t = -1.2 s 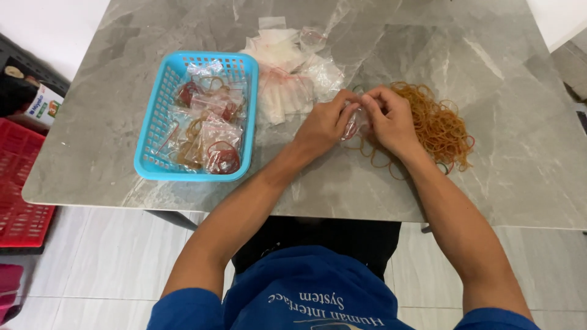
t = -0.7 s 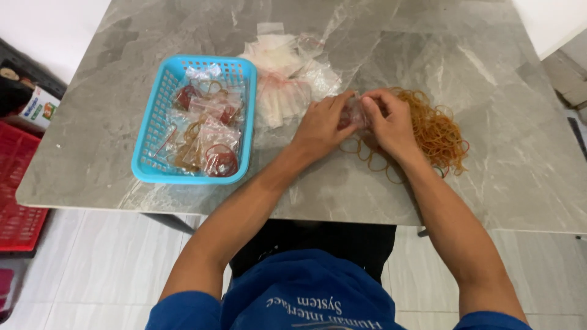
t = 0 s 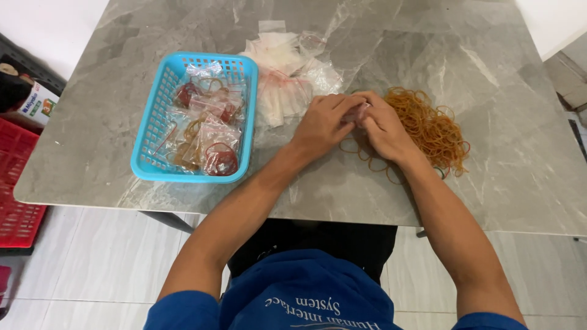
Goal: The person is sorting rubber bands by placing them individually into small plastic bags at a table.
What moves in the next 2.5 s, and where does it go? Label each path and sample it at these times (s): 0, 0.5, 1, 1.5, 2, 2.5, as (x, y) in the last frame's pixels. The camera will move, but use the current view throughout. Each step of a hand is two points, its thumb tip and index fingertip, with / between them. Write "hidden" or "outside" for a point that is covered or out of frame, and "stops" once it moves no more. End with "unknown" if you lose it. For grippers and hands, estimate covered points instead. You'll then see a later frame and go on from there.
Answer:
small clear plastic bag with red rubber bands: (356, 114) (357, 113) (364, 106) (359, 99) (345, 89) (357, 100)
left hand: (356, 123)/(364, 97) (359, 126)/(361, 98) (352, 99)/(353, 93) (338, 92)/(341, 94) (321, 89)/(325, 91) (351, 103)/(351, 74)
right hand: (358, 111)/(359, 125) (357, 120)/(352, 118) (356, 100)/(359, 102) (364, 100)/(368, 94) (407, 108)/(397, 95) (376, 100)/(377, 101)

